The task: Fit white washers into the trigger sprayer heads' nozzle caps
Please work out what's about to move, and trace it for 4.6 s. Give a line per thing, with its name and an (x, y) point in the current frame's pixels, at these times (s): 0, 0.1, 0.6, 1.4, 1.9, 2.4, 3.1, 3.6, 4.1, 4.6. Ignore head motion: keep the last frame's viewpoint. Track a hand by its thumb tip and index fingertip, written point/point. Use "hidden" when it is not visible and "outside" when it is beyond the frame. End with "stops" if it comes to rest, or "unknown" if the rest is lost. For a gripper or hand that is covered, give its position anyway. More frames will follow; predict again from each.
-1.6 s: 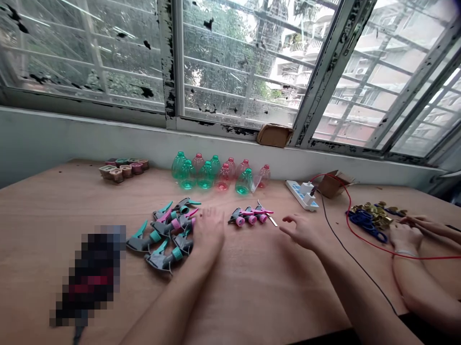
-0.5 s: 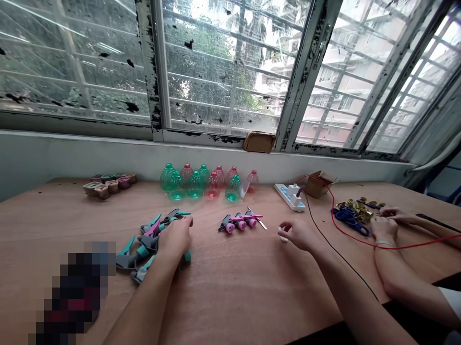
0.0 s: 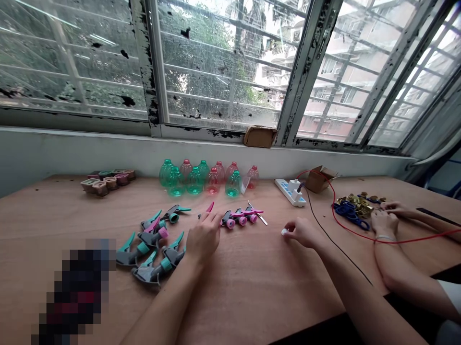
pink and grey trigger sprayer head: (207, 217) (208, 218) (211, 221) (226, 240) (229, 245) stops
white washer: (285, 232) (284, 233) (284, 232) (235, 238) (235, 246) (234, 246) (236, 248) hidden hidden hidden
left hand: (217, 224)/(224, 216) (218, 226)/(224, 218) (221, 229)/(227, 221) (235, 250)/(238, 233) (236, 255)/(240, 236) (237, 256)/(241, 237) (237, 257)/(243, 241) stops
right hand: (284, 234)/(285, 233) (284, 234)/(285, 234) (284, 234)/(284, 232) (233, 244)/(232, 236) (232, 255)/(230, 239) (237, 247)/(233, 246) (236, 249)/(233, 249) stops

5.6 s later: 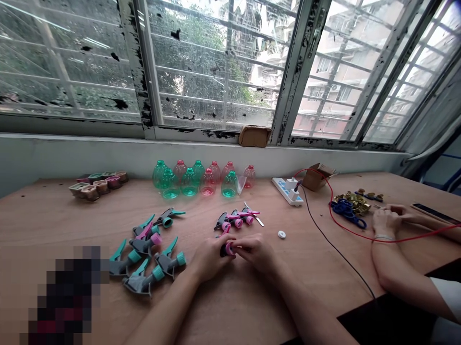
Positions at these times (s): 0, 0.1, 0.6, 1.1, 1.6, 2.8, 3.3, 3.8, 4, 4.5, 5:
pink and grey trigger sprayer head: (227, 248) (227, 249) (227, 249) (225, 251) (226, 250) (209, 225) stops
teal and grey trigger sprayer head: (169, 261) (169, 261) (169, 261) (169, 261) (169, 261) (169, 261) (169, 261) (186, 254) (187, 249) (191, 240) (247, 244)
left hand: (233, 256)/(239, 241) (233, 257)/(239, 242) (233, 259)/(239, 241) (228, 260)/(238, 236) (227, 243)/(225, 235) (235, 262)/(229, 267) (234, 267)/(235, 261) (235, 261)/(233, 260) (234, 264)/(233, 265) (232, 263)/(233, 259) (234, 258)/(236, 254)
right hand: (234, 250)/(228, 249) (235, 250)/(229, 248) (237, 249)/(232, 248) (231, 260)/(228, 246) (232, 258)/(225, 244) (217, 230)/(224, 219) (200, 248)/(201, 240) (184, 244)/(185, 242) (202, 236)/(205, 234) (194, 246)/(196, 240) (247, 250)/(245, 241)

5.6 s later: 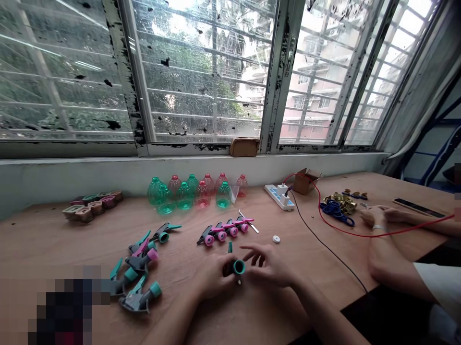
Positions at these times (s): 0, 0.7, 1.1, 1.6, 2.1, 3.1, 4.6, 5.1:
white washer: hidden (274, 240) (274, 239) (276, 239) (276, 236) (237, 266) stops
right hand: (249, 266)/(241, 246) (276, 242)/(272, 240) (275, 242)/(272, 237) (277, 244)/(275, 237) (274, 238)/(274, 235) (242, 273)/(238, 270) (240, 269)/(236, 269) (240, 268)/(237, 270)

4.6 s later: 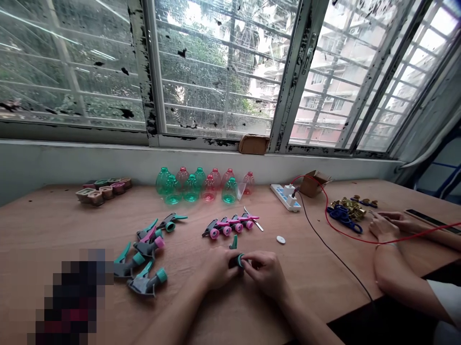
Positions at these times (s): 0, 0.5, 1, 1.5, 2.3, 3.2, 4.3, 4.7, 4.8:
teal and grey trigger sprayer head: (235, 259) (236, 260) (236, 259) (237, 259) (235, 259) (213, 229) (206, 229) (201, 232) (201, 232)
white washer: (241, 260) (242, 261) (243, 261) (243, 261) (242, 261) (219, 230) hidden hidden hidden
left hand: (240, 266)/(243, 267) (241, 267)/(243, 267) (239, 268)/(241, 267) (239, 267)/(242, 268) (236, 268)/(241, 267) (218, 238)/(220, 229) (200, 235)/(204, 222) stops
right hand: (245, 263)/(240, 262) (245, 262)/(241, 263) (248, 268)/(244, 271) (248, 269)/(242, 269) (245, 269)/(238, 264) (246, 269)/(244, 261) (243, 273)/(243, 276) stops

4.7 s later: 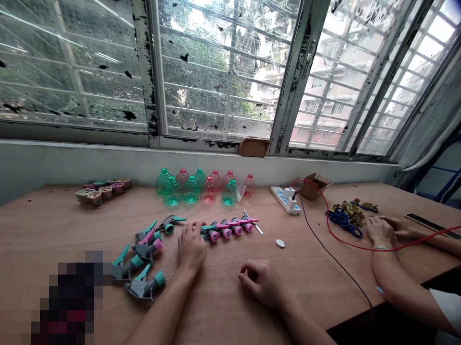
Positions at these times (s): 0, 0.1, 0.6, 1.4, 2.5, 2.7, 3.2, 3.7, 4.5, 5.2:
pink and grey trigger sprayer head: (146, 248) (146, 248) (146, 248) hidden (204, 231) (225, 253) (230, 258) stops
white washer: hidden hidden hidden hidden (278, 241) (280, 238) (238, 246) (233, 260) stops
left hand: (198, 237)/(205, 224) (198, 237)/(205, 224) (189, 227)/(186, 222) (166, 238)/(177, 230) (205, 240)/(216, 233) (226, 257)/(237, 248) (232, 267)/(241, 243) (231, 269)/(241, 242) (232, 266)/(240, 242) (230, 265)/(238, 243)
right hand: (242, 276)/(242, 279) (242, 277)/(242, 279) (243, 275)/(244, 278) (272, 239)/(273, 231) (279, 242)/(279, 242) (278, 239)/(278, 234) (238, 250)/(240, 247) (233, 266)/(230, 258) (234, 259)/(232, 258) (235, 258)/(229, 257)

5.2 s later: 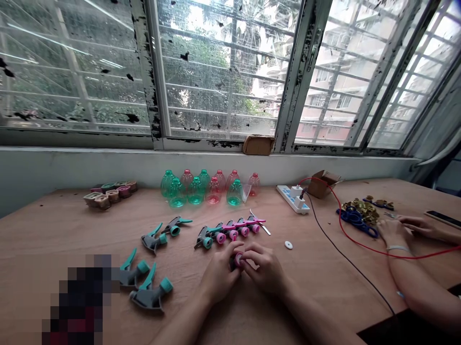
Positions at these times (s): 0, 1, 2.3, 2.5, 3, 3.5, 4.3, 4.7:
pink and grey trigger sprayer head: (236, 261) (236, 261) (233, 256) (215, 237) (201, 233) (191, 242) stops
white washer: (240, 260) hidden (235, 256) (218, 238) (204, 234) (194, 244) stops
left hand: (237, 268)/(245, 245) (240, 267)/(249, 244) (236, 261)/(244, 247) (217, 244)/(220, 227) (190, 241)/(203, 222) (179, 237)/(182, 225) (170, 237)/(177, 232) (169, 229)/(170, 225)
right hand: (243, 261)/(237, 261) (241, 259)/(238, 261) (246, 254)/(242, 254) (247, 251)/(247, 257) (246, 255)/(246, 262) (286, 242)/(284, 235) (283, 239)/(279, 233) (262, 251)/(255, 245)

